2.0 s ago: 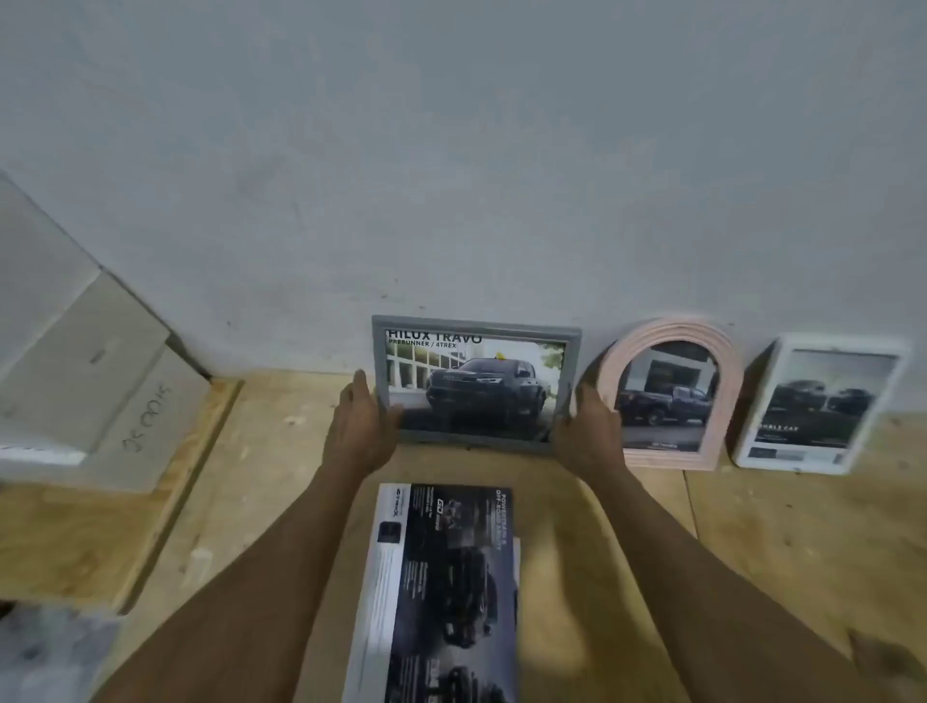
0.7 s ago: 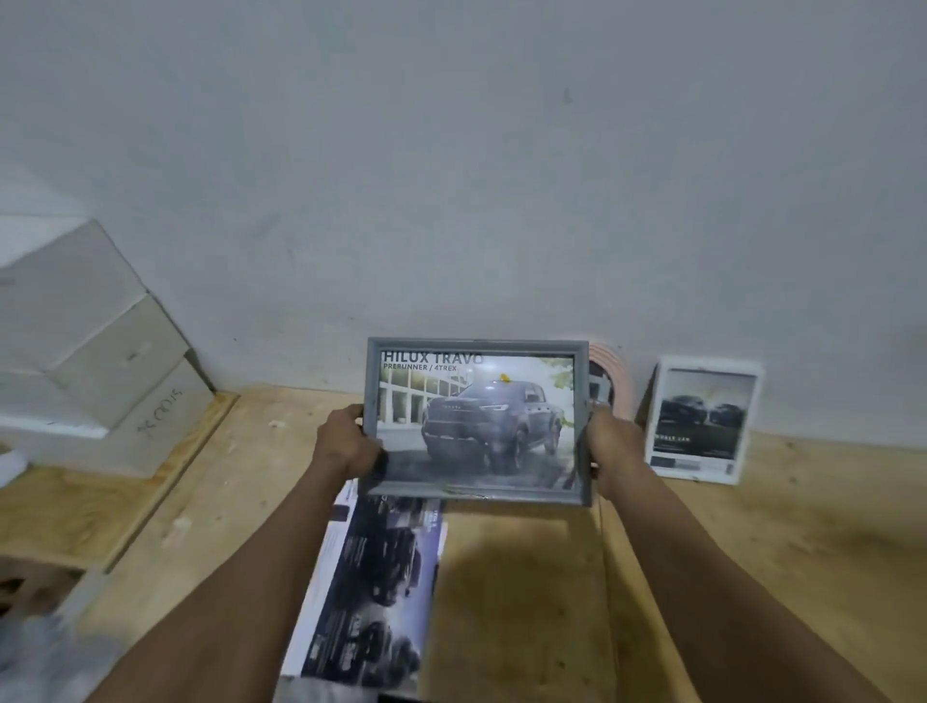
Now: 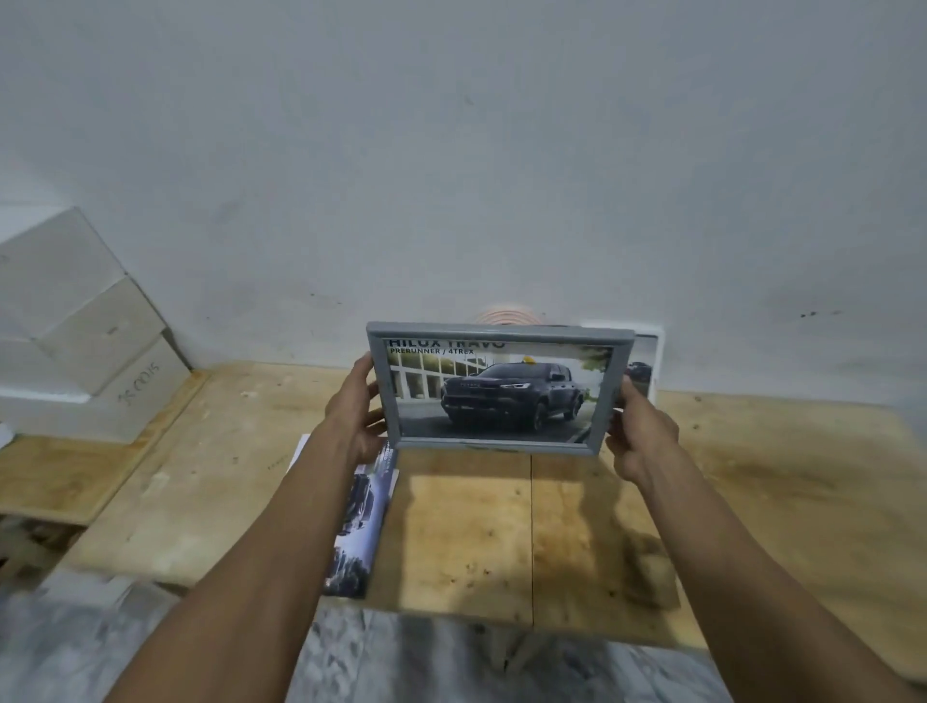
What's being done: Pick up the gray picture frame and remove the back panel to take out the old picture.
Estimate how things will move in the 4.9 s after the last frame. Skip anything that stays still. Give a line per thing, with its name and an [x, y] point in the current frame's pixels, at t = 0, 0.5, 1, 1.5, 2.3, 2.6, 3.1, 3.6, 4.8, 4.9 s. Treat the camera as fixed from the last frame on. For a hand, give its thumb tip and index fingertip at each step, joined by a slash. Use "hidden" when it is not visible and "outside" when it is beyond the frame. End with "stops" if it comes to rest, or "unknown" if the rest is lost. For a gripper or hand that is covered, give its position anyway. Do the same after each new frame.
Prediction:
gray picture frame: [498, 388] [506, 451] [500, 522] [494, 530] stops
stained brown back panel: hidden [505, 436] [500, 522] [494, 530] [495, 530] [497, 529] [497, 529] [503, 530] [673, 496] [671, 493]
Hilux truck picture sheet: [498, 390] hidden hidden hidden hidden hidden hidden hidden [494, 528] [494, 528]
left hand: [388, 352]/[406, 382] [385, 437]/[396, 429] [436, 524]/[410, 496] [445, 531]/[418, 510] [473, 523]/[444, 480] [474, 522]/[444, 480] [462, 511]/[427, 475] [458, 502]/[432, 477] [650, 506]/[612, 468] [649, 508]/[609, 474]
right hand: [615, 377]/[607, 397] [605, 450]/[602, 447] [581, 510]/[586, 507] [576, 527]/[573, 526] [569, 529]/[578, 540] [566, 519]/[576, 543] [562, 527]/[565, 533] [584, 518]/[576, 520] [708, 496]/[753, 493] [705, 497]/[751, 496]

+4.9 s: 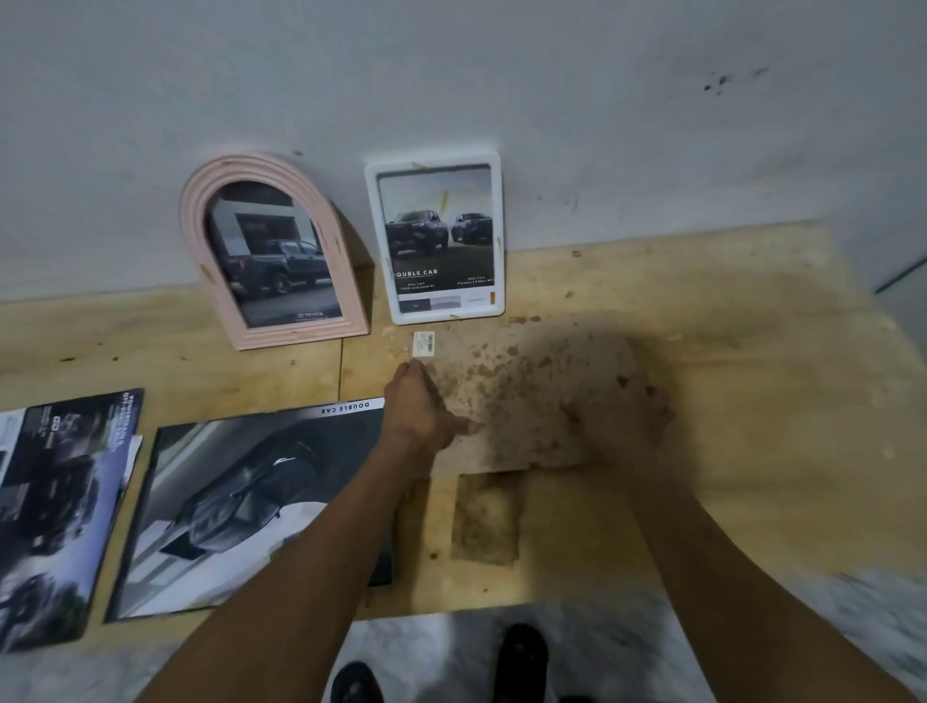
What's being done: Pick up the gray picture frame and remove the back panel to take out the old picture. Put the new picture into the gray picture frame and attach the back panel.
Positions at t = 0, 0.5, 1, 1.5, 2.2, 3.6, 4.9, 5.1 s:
Hilux truck picture sheet: [258, 504] [258, 504] [258, 504] [249, 508] [254, 506] outside outside outside
left hand: [484, 428]/[436, 387] [484, 425]/[436, 376] [278, 449]/[236, 414] [202, 532]/[156, 503] [141, 494]/[140, 498] outside outside outside
right hand: [566, 395]/[629, 378] [573, 402]/[624, 389] [387, 439]/[426, 427] [296, 524]/[351, 475] [289, 523]/[351, 477] outside outside outside

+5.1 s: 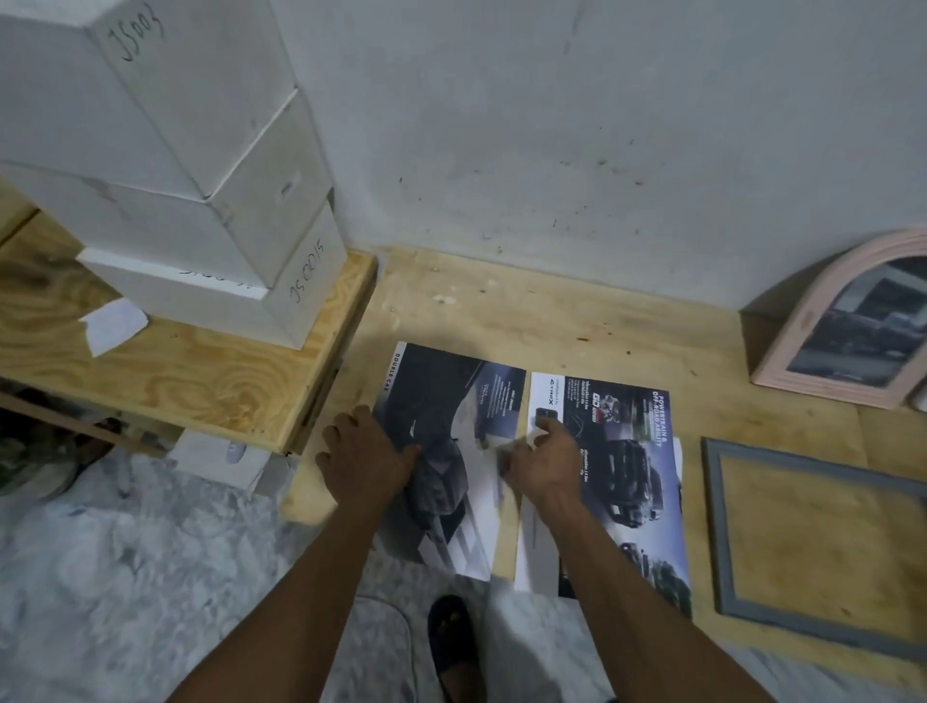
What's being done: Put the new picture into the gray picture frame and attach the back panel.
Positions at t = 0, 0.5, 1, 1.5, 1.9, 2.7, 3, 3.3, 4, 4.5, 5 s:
powertrain and dashboard picture sheet: [603, 486] [577, 483] [574, 481] [623, 371] [737, 409] [924, 408] [873, 441] [866, 497] [791, 536] stops
left hand: [419, 443]/[364, 417] [556, 478]/[516, 457] [557, 480]/[518, 456] [697, 420]/[710, 379] [843, 455]/[926, 470] outside/[885, 456] [893, 478]/[860, 424] [880, 523]/[853, 486] [774, 538]/[782, 532] [766, 538]/[741, 506] [786, 538]/[734, 490]
right hand: [524, 446]/[537, 426] [632, 509]/[670, 501] [656, 495]/[669, 503] [784, 371]/[707, 372] outside outside outside outside outside outside outside

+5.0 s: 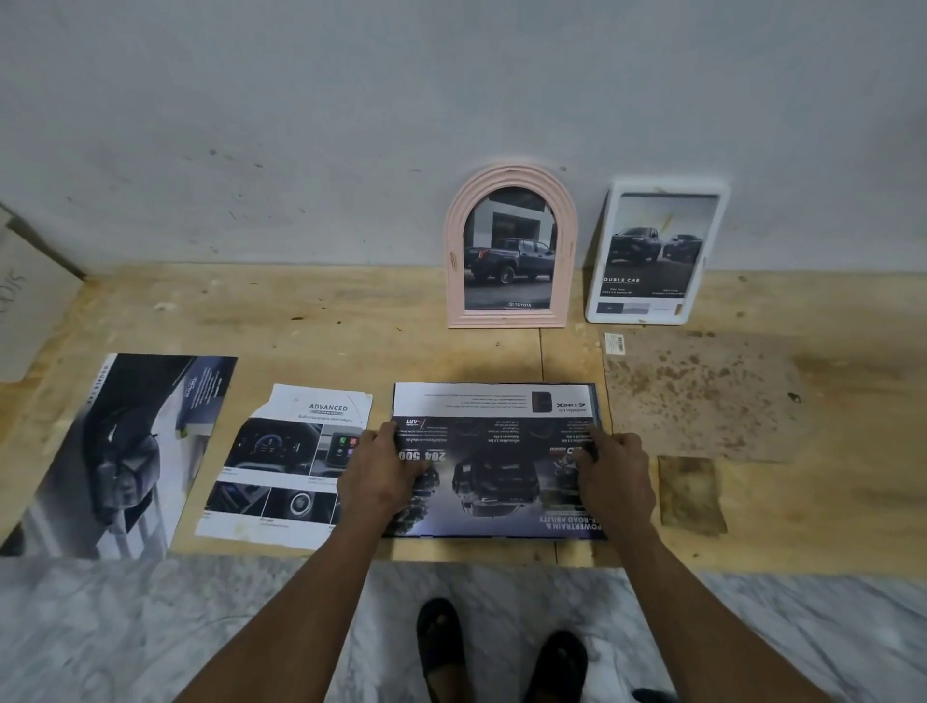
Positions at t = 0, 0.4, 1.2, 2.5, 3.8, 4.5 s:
stained brown back panel: [704, 394] [704, 394] [691, 400] [614, 400] [498, 469] [498, 465]
left hand: [432, 457]/[398, 426] [464, 444]/[422, 403] [678, 393]/[661, 399] [582, 368]/[529, 365] [438, 469]/[408, 450] [449, 450]/[405, 414]
right hand: [583, 450]/[591, 430] [617, 433]/[626, 418] [796, 403]/[809, 386] [749, 370]/[756, 382] [574, 459]/[597, 448] [574, 459]/[605, 441]

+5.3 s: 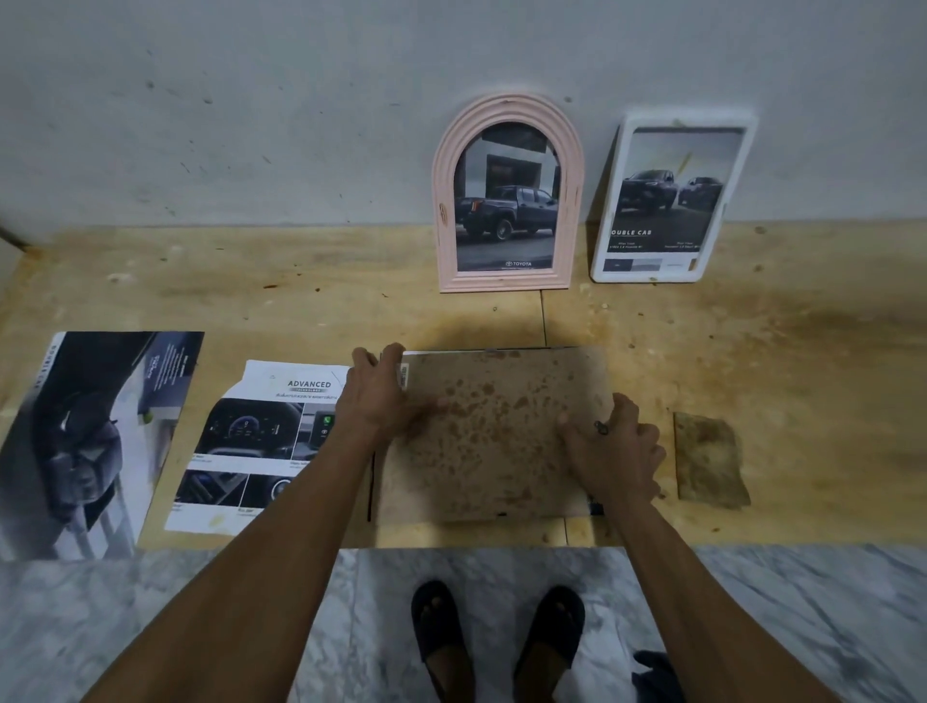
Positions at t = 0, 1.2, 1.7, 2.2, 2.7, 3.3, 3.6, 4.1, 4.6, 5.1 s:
left hand: [447, 404]/[403, 353] [413, 476]/[380, 406] [427, 462]/[382, 415] [409, 451]/[412, 358] [429, 414]/[408, 362] [394, 428]/[376, 420] [387, 425]/[382, 417] [407, 385]/[384, 366] [444, 398]/[433, 369] [452, 396]/[428, 358]
right hand: [561, 417]/[616, 398] [529, 483]/[609, 420] [539, 476]/[611, 416] [535, 469]/[568, 382] [523, 461]/[562, 389] [521, 473]/[561, 386] [529, 464]/[566, 387] [507, 440]/[527, 379] [495, 429]/[518, 355] [494, 426]/[519, 353]

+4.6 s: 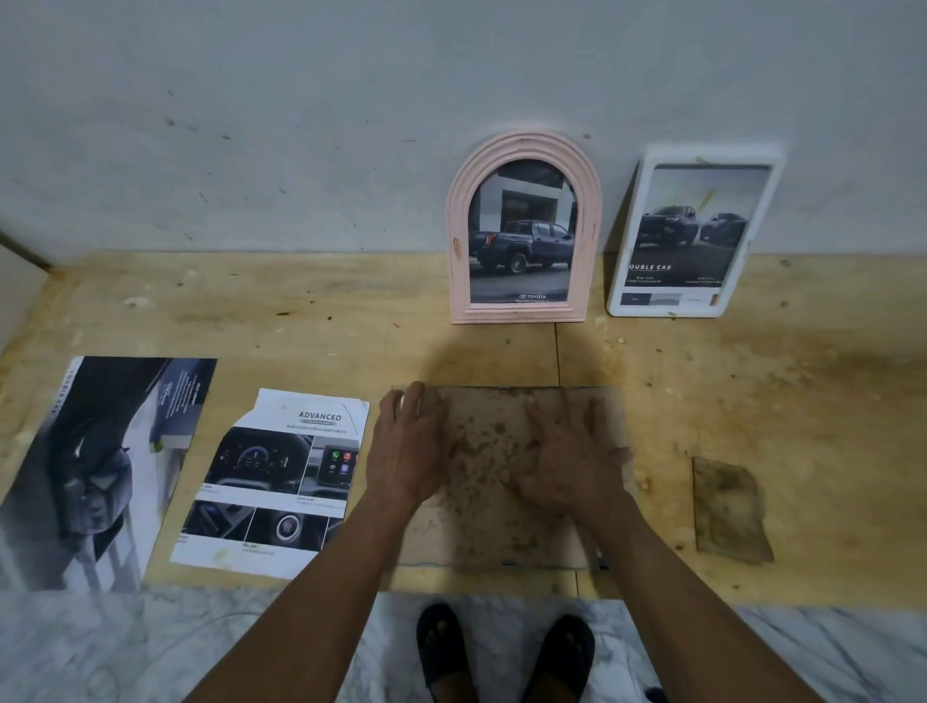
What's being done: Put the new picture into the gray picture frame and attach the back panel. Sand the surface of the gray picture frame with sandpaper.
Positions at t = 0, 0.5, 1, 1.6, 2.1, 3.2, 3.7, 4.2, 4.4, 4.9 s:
gray picture frame: [501, 475] [501, 475] [501, 475] [501, 475] [501, 475] [563, 439] [525, 459] [520, 451] stops
powertrain and dashboard picture sheet: hidden hidden hidden hidden hidden [582, 482] [530, 473] [521, 455] stops
left hand: [453, 435]/[442, 404] [461, 435]/[438, 393] [488, 507]/[431, 400] [514, 557]/[451, 443] [501, 533]/[429, 449] [343, 462]/[343, 449] [344, 446]/[350, 407] [385, 450]/[378, 409] [407, 458]/[401, 412] [411, 470]/[414, 445]
right hand: [505, 471]/[530, 393] [504, 468]/[531, 392] [584, 518]/[597, 463] [580, 550]/[600, 465] [588, 542]/[607, 473] [790, 400]/[785, 400] [683, 385]/[696, 373] [643, 437]/[630, 396] [643, 433]/[628, 410] [625, 446]/[631, 431]

